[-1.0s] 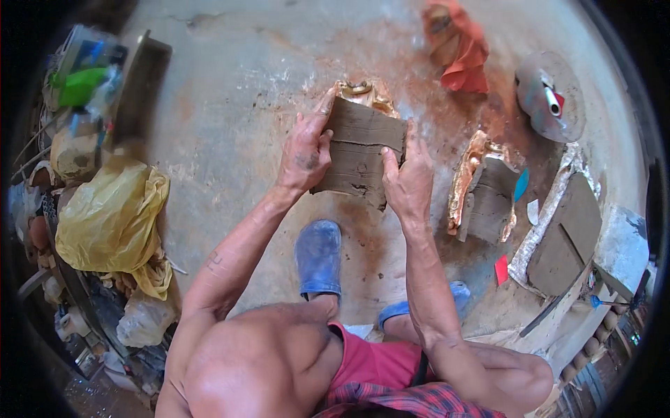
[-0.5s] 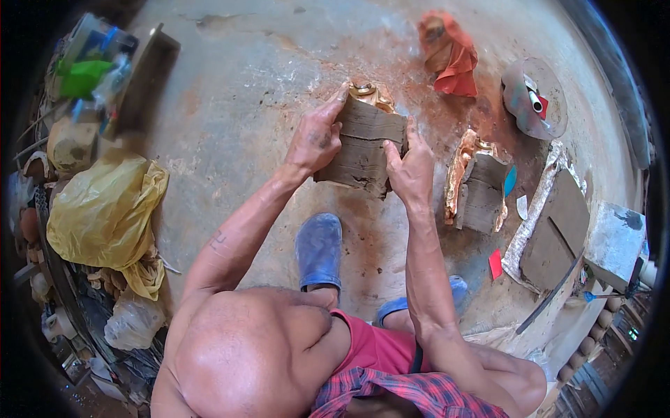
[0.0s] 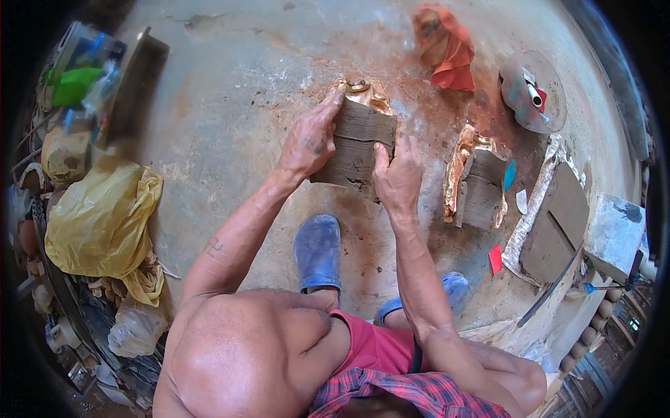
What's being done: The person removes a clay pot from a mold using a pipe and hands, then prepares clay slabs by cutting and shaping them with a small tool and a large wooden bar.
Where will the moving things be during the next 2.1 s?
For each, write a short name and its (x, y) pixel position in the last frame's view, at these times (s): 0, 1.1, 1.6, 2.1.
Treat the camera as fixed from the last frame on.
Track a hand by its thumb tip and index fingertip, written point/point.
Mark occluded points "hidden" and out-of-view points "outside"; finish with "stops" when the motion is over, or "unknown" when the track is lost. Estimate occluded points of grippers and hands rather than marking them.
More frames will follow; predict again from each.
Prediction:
rectangular gray-brown clay slab: (356, 146) (345, 148) stops
left hand: (327, 128)/(342, 88) (332, 119)/(325, 86) (300, 125)/(297, 73) (276, 160)/(314, 107)
right hand: (378, 148)/(400, 121) (370, 140)/(392, 108) (435, 122)/(454, 89) unknown

